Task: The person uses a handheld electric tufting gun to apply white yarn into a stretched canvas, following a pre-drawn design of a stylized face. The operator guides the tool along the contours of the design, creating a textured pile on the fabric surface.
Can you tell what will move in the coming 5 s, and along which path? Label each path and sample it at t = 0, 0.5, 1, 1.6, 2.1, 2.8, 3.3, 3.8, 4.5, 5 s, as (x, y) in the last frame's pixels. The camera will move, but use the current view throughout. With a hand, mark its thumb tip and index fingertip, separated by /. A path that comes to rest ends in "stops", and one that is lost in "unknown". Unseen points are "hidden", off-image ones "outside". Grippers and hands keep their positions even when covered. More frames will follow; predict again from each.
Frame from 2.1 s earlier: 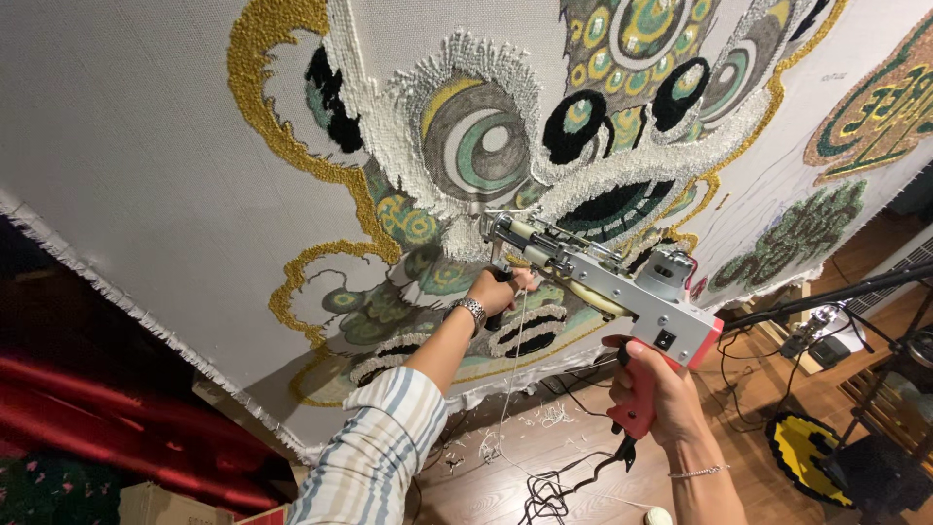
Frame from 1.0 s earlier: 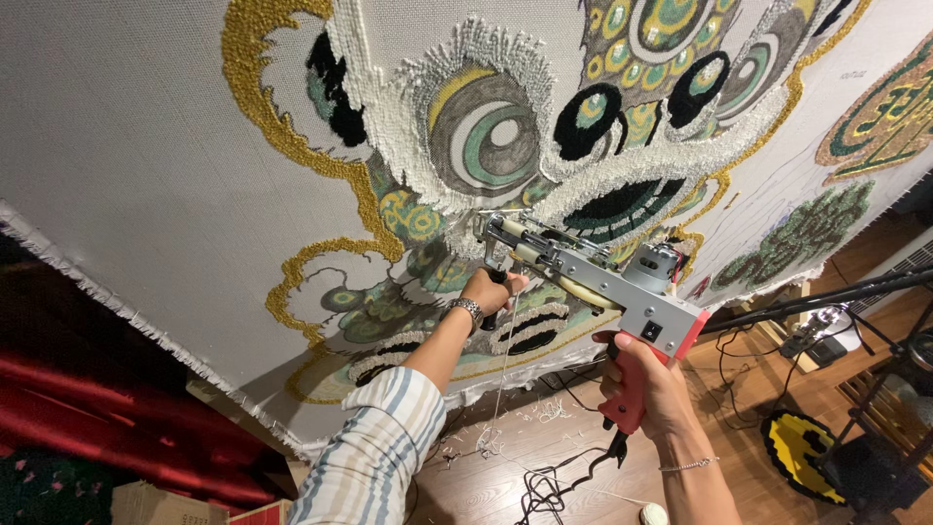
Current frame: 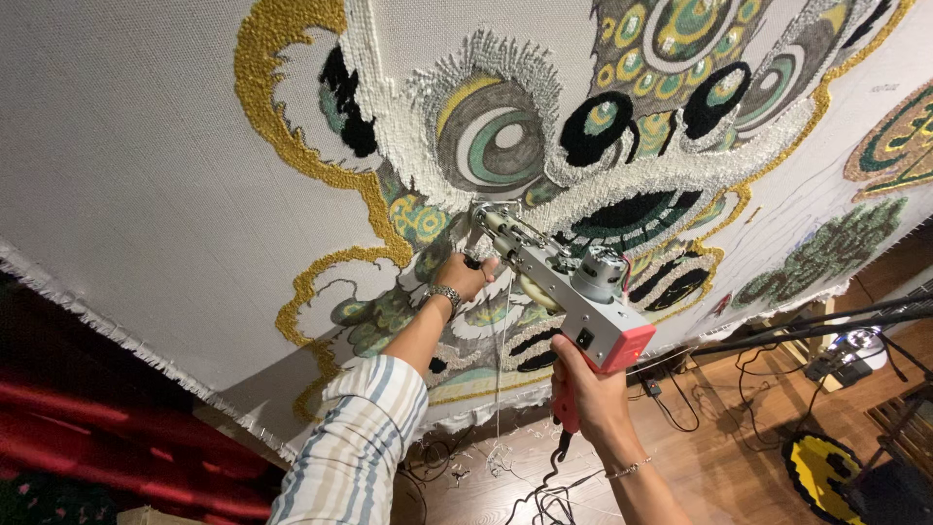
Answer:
grey and red tufting gun: (574, 296) (574, 295) (575, 293) (581, 296) (646, 303) (634, 309) (632, 306) (614, 298) (580, 293) (584, 294)
white yarn strand: (496, 335) (507, 331) (508, 325) (521, 333) (532, 340) (522, 348) (518, 350) (515, 344) (509, 342) (533, 361)
left hand: (498, 260)/(484, 279) (500, 251)/(489, 274) (500, 247)/(492, 260) (505, 256)/(490, 270) (547, 280)/(547, 285) (537, 295)/(540, 300) (528, 297)/(532, 304) (531, 282)/(525, 290) (509, 263)/(506, 272) (509, 256)/(505, 264)
right hand: (558, 341)/(563, 351) (558, 340)/(564, 352) (561, 338)/(569, 356) (569, 341)/(574, 352) (660, 352)/(650, 352) (647, 359)/(619, 361) (645, 356)/(616, 359) (616, 345)/(600, 346) (571, 339)/(570, 346) (573, 338)/(575, 347)

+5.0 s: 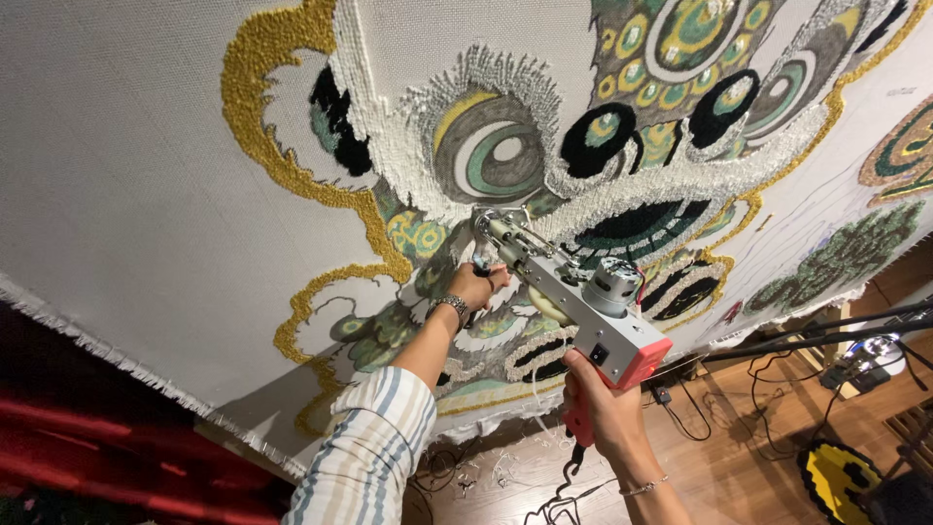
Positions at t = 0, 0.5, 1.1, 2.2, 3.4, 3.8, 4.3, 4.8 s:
grey and red tufting gun: (583, 309) (583, 312) (584, 309) (665, 332) (629, 320) (620, 310) (587, 310) (590, 312)
white yarn strand: (534, 376) (541, 347) (542, 349) (552, 364) (529, 360) (529, 355) (520, 352) (553, 371)
left hand: (508, 270)/(504, 277) (511, 271)/(505, 284) (510, 266)/(502, 280) (566, 310)/(558, 310) (523, 317)/(529, 322) (536, 300)/(529, 310) (518, 282)/(514, 292) (514, 271)/(514, 285)
right hand: (571, 356)/(574, 365) (571, 357)/(575, 366) (572, 354)/(576, 366) (689, 391)/(660, 388) (645, 370)/(613, 374) (634, 359)/(604, 364) (582, 356)/(577, 358) (582, 357)/(579, 363)

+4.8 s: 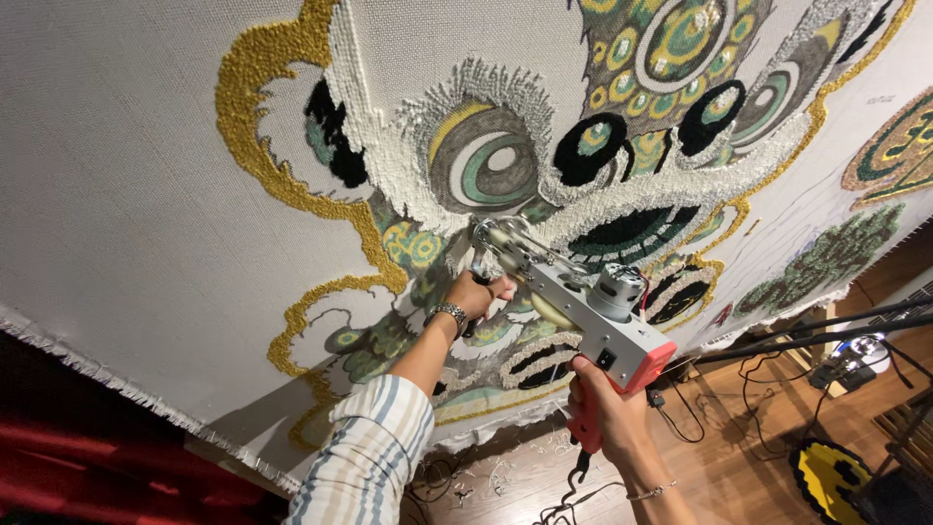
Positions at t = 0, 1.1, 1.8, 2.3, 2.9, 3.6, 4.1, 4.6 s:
grey and red tufting gun: (586, 316) (581, 317) (646, 313) (677, 326) (716, 335) (686, 353) (544, 320) (563, 366)
white yarn strand: (551, 376) hidden (546, 361) (570, 368) (576, 387) (557, 409) (744, 463) (684, 469)
left hand: (510, 278)/(510, 292) (509, 270)/(505, 290) (551, 302)/(549, 304) (571, 310)/(569, 302) (594, 329)/(593, 319) (570, 337)/(575, 336) (461, 318)/(459, 313) (486, 358)/(482, 353)
right hand: (580, 361)/(578, 368) (572, 366)/(577, 376) (667, 368)/(637, 362) (705, 383)/(661, 379) (762, 389)/(713, 382) (562, 461)/(561, 452) outside unknown

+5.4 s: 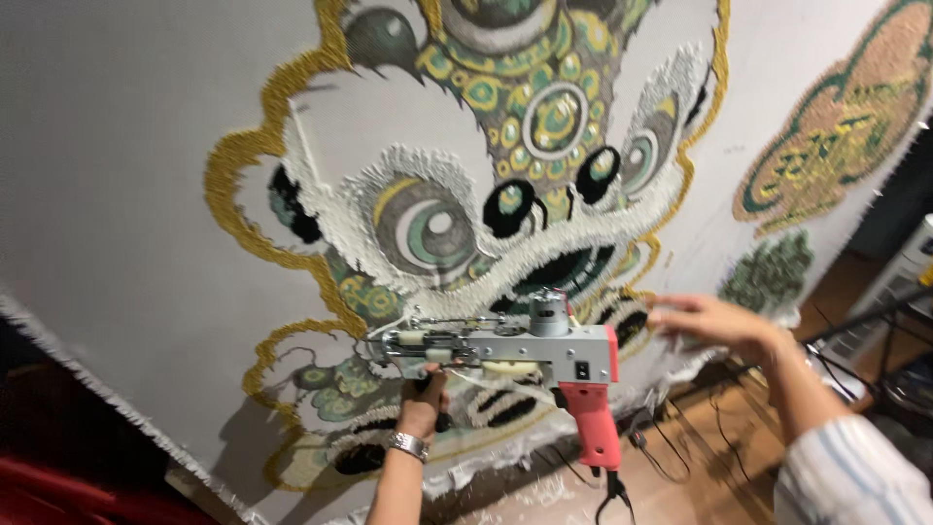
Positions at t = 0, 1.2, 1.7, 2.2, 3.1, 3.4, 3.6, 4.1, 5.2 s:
grey and red tufting gun: (528, 351) (556, 385) (562, 344) (571, 311) (540, 272) (527, 261) (525, 252) (518, 232) (476, 216)
white yarn strand: (503, 386) (463, 466) (465, 430) (469, 404) (442, 352) (429, 343) (423, 337) (413, 321) (393, 303)
left hand: (443, 373)/(444, 373) (472, 409)/(466, 408) (467, 374)/(466, 376) (471, 346)/(467, 363) (443, 289)/(436, 307) (431, 281)/(425, 286) (428, 272)/(420, 272) (418, 256)/(410, 257) (390, 233)/(379, 249)
right hand: (665, 319)/(652, 307) (603, 402)/(581, 427) (613, 360)/(585, 388) (624, 328)/(600, 352) (556, 312)/(543, 327) (539, 302)/(530, 315) (535, 294)/(526, 308) (530, 273)/(519, 290) (476, 259)/(483, 266)

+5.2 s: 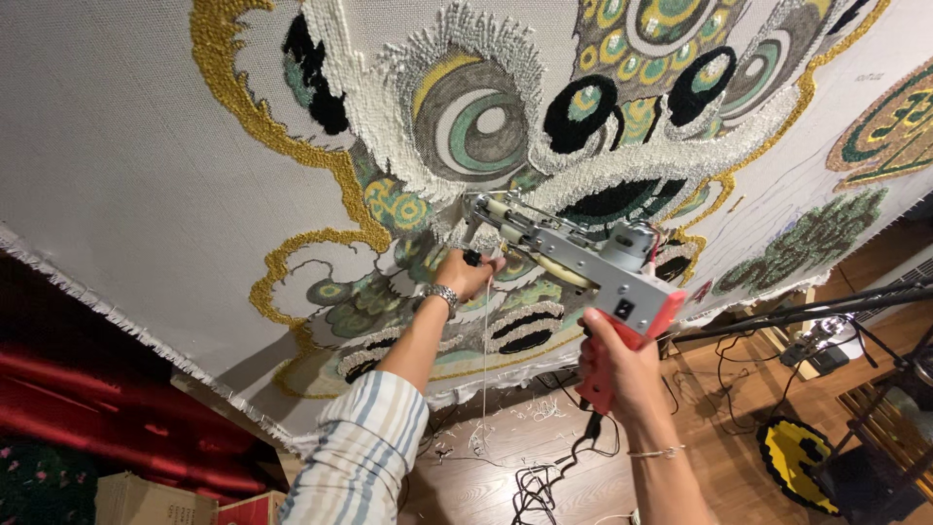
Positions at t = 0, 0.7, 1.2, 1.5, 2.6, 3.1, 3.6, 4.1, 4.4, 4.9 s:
grey and red tufting gun: (593, 273) (567, 278) (566, 276) (567, 270) (615, 276) (649, 288) (626, 286) (624, 281) (616, 278) (595, 269)
white yarn strand: (485, 328) (483, 328) (482, 323) (485, 325) (498, 335) (521, 329) (504, 332) (500, 331) (495, 327) (489, 321)
left hand: (502, 264)/(487, 275) (475, 247)/(452, 261) (475, 242)/(451, 258) (475, 238)/(450, 253) (528, 257)/(519, 249) (534, 275)/(537, 283) (518, 277)/(525, 286) (515, 276)/(518, 288) (507, 275)/(509, 285) (507, 259)/(500, 267)
right hand: (591, 316)/(593, 323) (551, 321)/(550, 331) (549, 319)/(552, 328) (550, 312)/(553, 321) (618, 324)/(602, 325) (666, 339)/(629, 339) (641, 330)/(609, 337) (638, 324)/(606, 331) (627, 318)/(597, 327) (595, 311)/(580, 316)

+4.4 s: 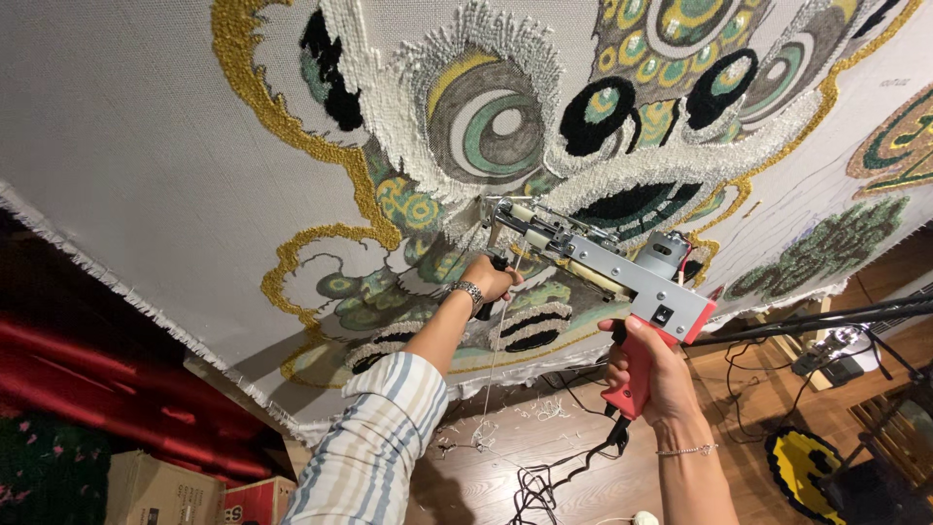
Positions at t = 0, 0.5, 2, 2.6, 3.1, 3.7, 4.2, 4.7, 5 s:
grey and red tufting gun: (624, 280) (603, 271) (592, 271) (597, 274) (621, 279) (652, 300) (636, 300) stops
white yarn strand: (500, 327) (494, 320) (489, 313) (494, 320) (511, 324) (529, 331) (510, 340) stops
left hand: (513, 275)/(516, 285) (514, 258)/(507, 266) (507, 235)/(496, 260) (512, 238)/(501, 260) (531, 254)/(529, 249) (544, 277)/(551, 280) (529, 283)/(532, 293) (532, 284)/(524, 289) (530, 282)/(524, 291)
right hand: (634, 321)/(603, 329) (601, 313)/(586, 317) (582, 311)/(579, 318) (588, 317)/(585, 323) (619, 327)/(605, 325) (662, 354)/(634, 349) (644, 347)/(615, 348) (642, 342)/(613, 344) (638, 339)/(611, 341)

